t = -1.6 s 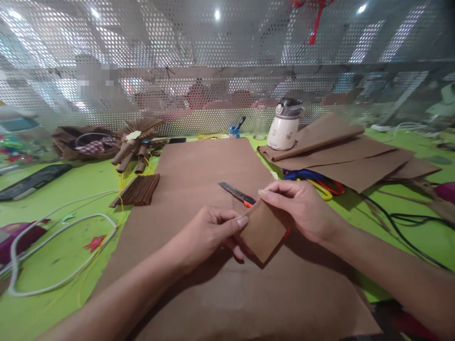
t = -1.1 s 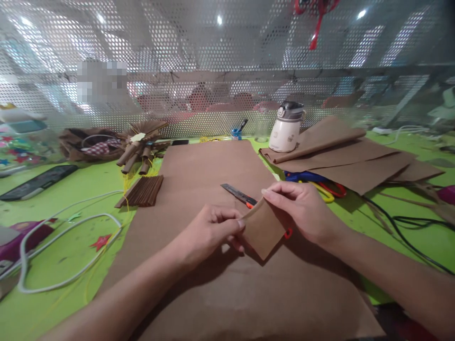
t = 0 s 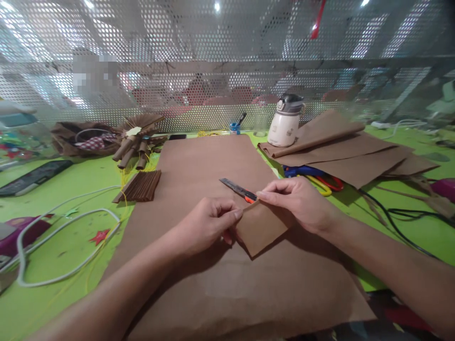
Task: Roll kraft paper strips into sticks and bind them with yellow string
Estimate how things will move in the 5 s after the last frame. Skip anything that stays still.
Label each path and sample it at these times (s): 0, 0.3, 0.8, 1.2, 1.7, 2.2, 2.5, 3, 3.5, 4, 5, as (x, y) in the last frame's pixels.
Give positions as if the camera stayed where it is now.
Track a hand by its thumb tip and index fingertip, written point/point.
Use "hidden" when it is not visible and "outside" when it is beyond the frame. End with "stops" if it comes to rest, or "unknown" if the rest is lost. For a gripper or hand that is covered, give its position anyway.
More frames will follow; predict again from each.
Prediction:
small folded kraft paper piece: (260, 227) (260, 223) (263, 218) (250, 221) (265, 246) (255, 225) (256, 218) (251, 229) (253, 224) (253, 223) (258, 226)
left hand: (249, 213)/(241, 232) (245, 207)/(241, 221) (241, 207)/(241, 210) (252, 216)/(259, 220) (251, 229)/(252, 227) (245, 211)/(244, 214) (239, 208)/(247, 210) (252, 214)/(256, 238) (252, 215)/(254, 232) (251, 208)/(237, 236) (249, 215)/(256, 225)
right hand: (259, 196)/(262, 204) (261, 194)/(264, 202) (271, 190)/(259, 184) (267, 215)/(256, 221) (254, 220)/(256, 229) (259, 211)/(254, 210) (266, 207)/(259, 204) (265, 216)/(251, 218) (262, 211)/(253, 210) (262, 209)/(253, 209) (257, 210)/(258, 214)

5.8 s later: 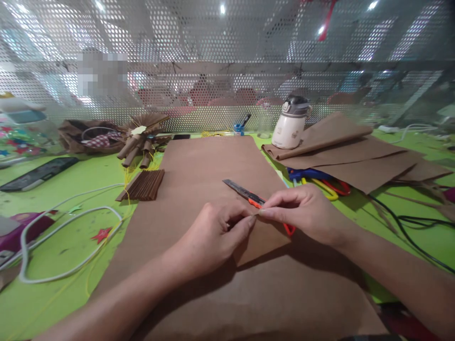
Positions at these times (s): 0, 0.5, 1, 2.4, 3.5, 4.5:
small folded kraft paper piece: (262, 237) (262, 239) (263, 230) (255, 223) (250, 227) (258, 236)
left hand: (254, 219)/(254, 235) (255, 219)/(250, 237) (253, 216)/(253, 230) (257, 216)/(265, 220) (253, 207)/(253, 234) (256, 219)/(256, 230)
right hand: (260, 215)/(261, 220) (262, 213)/(265, 223) (264, 206)/(263, 214) (269, 217)/(268, 222) (266, 216)/(255, 219) (267, 212)/(263, 214)

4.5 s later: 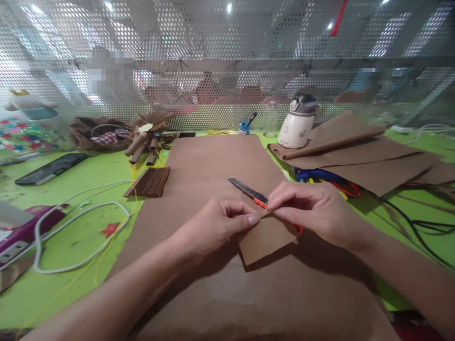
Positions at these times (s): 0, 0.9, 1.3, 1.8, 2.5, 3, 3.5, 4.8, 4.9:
small folded kraft paper piece: (266, 236) (266, 233) (269, 227) (268, 236) (269, 229) (271, 230) (273, 228) (271, 236) (273, 239)
left hand: (263, 218)/(263, 229) (263, 219)/(261, 237) (260, 220)/(265, 238) (265, 222)/(264, 243) (260, 220)/(256, 243) (262, 218)/(260, 244) (266, 218)/(262, 233) (263, 205)/(264, 209) (267, 226)/(267, 217)
right hand: (275, 212)/(271, 213) (281, 208)/(277, 210) (270, 212)/(266, 216) (271, 215)/(273, 223) (273, 210)/(274, 216) (274, 206)/(275, 211) (272, 203)/(270, 208) (270, 222)/(266, 226) (267, 222)/(264, 227)

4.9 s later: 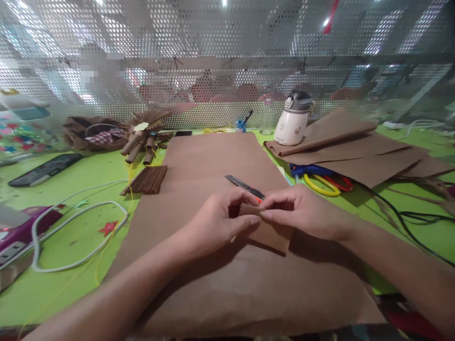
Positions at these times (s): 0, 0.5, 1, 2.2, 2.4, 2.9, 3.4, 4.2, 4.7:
small folded kraft paper piece: (267, 232) (258, 211) (255, 222) (257, 221) (259, 221) (258, 229) (261, 222) (264, 215) (266, 214)
left hand: (262, 219)/(262, 211) (252, 209)/(256, 207) (259, 206)/(258, 230) (255, 210)/(266, 220) (257, 212)/(270, 215) (258, 215)/(260, 232) (253, 216)/(252, 233) (252, 214)/(247, 229) (254, 209)/(255, 230)
right hand: (262, 216)/(259, 221) (266, 203)/(259, 200) (266, 211)/(257, 214) (259, 208)/(262, 216) (260, 209)/(263, 218) (263, 215)/(257, 215) (265, 207)/(268, 216) (269, 200)/(273, 206) (271, 199)/(276, 205)

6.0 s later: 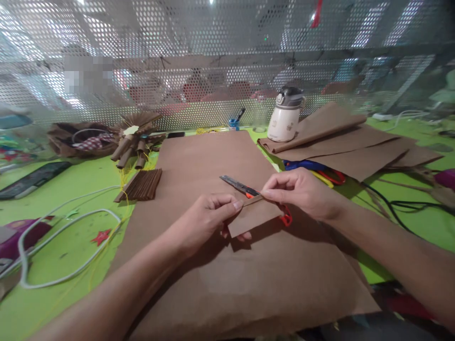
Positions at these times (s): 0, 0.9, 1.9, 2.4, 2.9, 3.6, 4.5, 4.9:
small folded kraft paper piece: (255, 215) (249, 209) (258, 224) (252, 211) (254, 207) (248, 223) (254, 218) (255, 218)
left hand: (247, 202)/(250, 223) (246, 199)/(258, 208) (250, 212)/(253, 210) (244, 205)/(247, 207) (242, 208)/(250, 202) (251, 211)/(238, 237) (247, 213)/(253, 228) (246, 214)/(252, 226)
right hand: (265, 194)/(269, 202) (258, 215)/(258, 215) (257, 215)/(256, 223) (261, 206)/(255, 202) (266, 201)/(260, 198) (260, 212)/(251, 216) (256, 210)/(259, 212) (259, 212)/(260, 215)

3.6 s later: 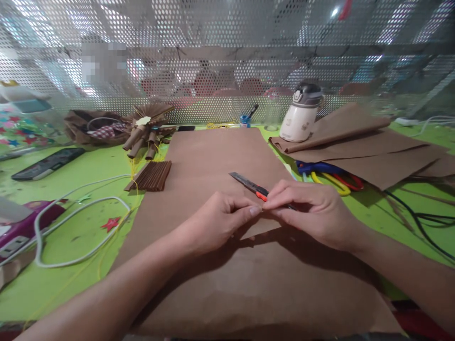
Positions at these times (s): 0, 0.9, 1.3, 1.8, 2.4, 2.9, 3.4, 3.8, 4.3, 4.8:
small folded kraft paper piece: (262, 222) (267, 217) (268, 218) (268, 215) (264, 213) (264, 205) (279, 212) (280, 230) (262, 206) (264, 208)
left hand: (266, 210)/(250, 235) (260, 212)/(265, 228) (259, 212)/(264, 225) (259, 212)/(269, 219) (252, 209)/(258, 223) (252, 204)/(261, 214) (270, 224)/(277, 233) (272, 212)/(270, 206) (257, 200)/(248, 202) (255, 204)/(259, 203)
right hand: (275, 211)/(265, 215) (269, 209)/(271, 212) (274, 212)/(273, 215) (269, 207)/(264, 204) (277, 200)/(271, 203) (283, 187)/(267, 191) (286, 221)/(274, 220) (269, 217)/(263, 229) (274, 204)/(261, 197) (276, 206)/(263, 203)

